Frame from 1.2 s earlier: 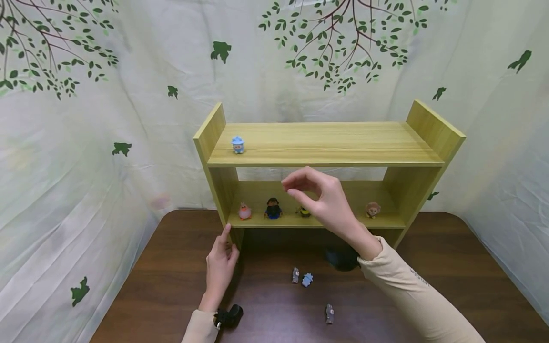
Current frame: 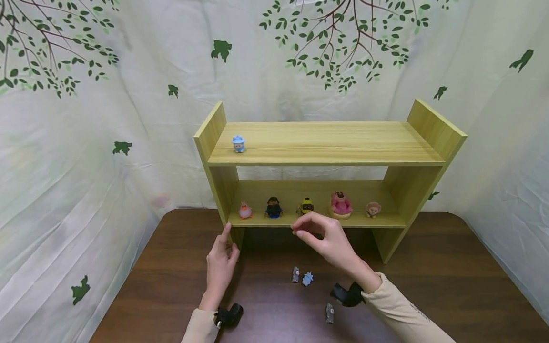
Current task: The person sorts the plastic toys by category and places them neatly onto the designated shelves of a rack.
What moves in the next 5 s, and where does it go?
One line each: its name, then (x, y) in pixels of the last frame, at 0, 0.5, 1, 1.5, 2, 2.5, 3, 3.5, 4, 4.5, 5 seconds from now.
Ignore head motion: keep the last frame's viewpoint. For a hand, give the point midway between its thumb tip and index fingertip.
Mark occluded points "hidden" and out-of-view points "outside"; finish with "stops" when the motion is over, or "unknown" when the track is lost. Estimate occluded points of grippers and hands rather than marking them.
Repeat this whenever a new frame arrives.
right hand: (287, 230) (289, 243) (292, 259) (291, 269) (289, 272) (288, 274) (285, 275) (285, 277) (285, 279) (285, 275) (287, 267)

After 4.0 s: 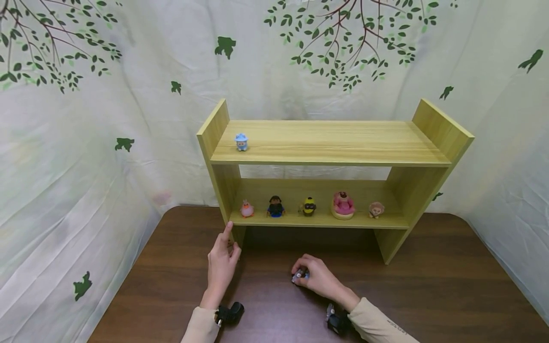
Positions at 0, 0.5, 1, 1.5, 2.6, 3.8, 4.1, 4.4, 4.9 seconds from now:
small gray animal figurine: (297, 275) (296, 276) (298, 268) (301, 261) (306, 243) (306, 224) (307, 217) (309, 209) (306, 197)
right hand: (286, 278) (286, 274) (288, 266) (291, 259) (297, 242) (295, 222) (296, 214) (298, 207) (296, 196)

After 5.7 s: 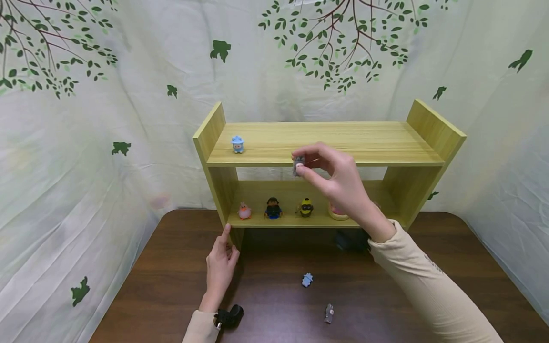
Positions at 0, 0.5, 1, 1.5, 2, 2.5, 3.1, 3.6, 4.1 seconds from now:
small gray animal figurine: (298, 166) (290, 151) (283, 141) (279, 138) (276, 140) stops
right hand: (287, 165) (278, 149) (272, 139) (268, 136) (265, 138) (266, 138) (278, 135) (291, 141) (303, 150)

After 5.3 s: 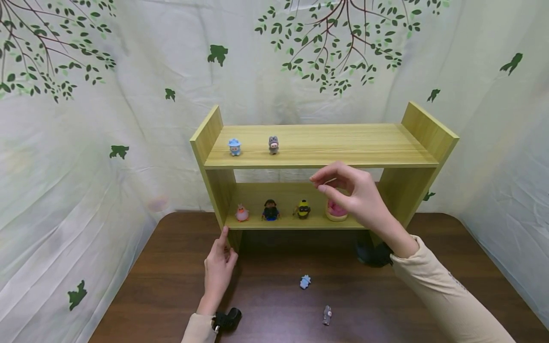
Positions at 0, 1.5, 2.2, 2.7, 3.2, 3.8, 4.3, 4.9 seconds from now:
right hand: (309, 185) (313, 229) (311, 250) (310, 264) (310, 276) (315, 291) (319, 302) (320, 308)

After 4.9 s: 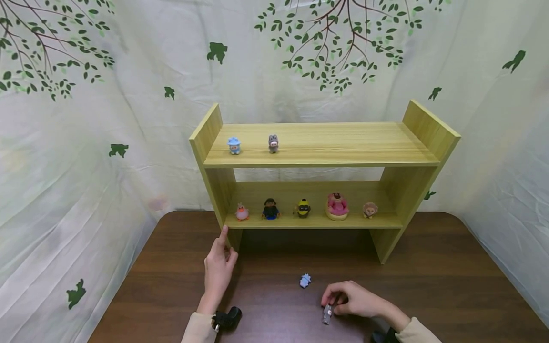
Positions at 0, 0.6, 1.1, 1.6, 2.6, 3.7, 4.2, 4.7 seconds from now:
small gray animal figurine: (328, 314) (326, 314) (324, 309) (323, 297) (325, 283) (327, 266) (325, 255) (327, 237)
right hand: (320, 307) (318, 310) (316, 304) (314, 291) (314, 276) (317, 258) (314, 250) (318, 232)

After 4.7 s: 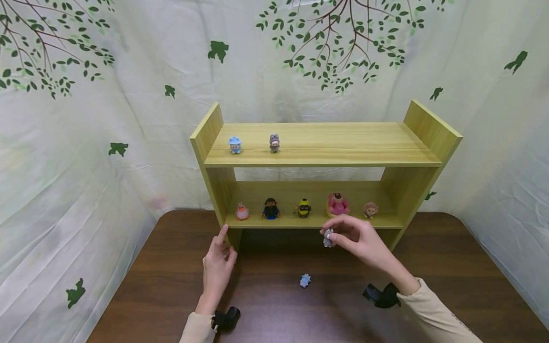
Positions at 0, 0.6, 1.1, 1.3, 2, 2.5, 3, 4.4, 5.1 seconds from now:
small gray animal figurine: (329, 237) (329, 222) (328, 209) (328, 204) (331, 186) (332, 171) (332, 156) (325, 142) (325, 143)
right hand: (319, 232) (320, 219) (319, 206) (319, 201) (322, 184) (324, 167) (323, 153) (316, 137) (317, 135)

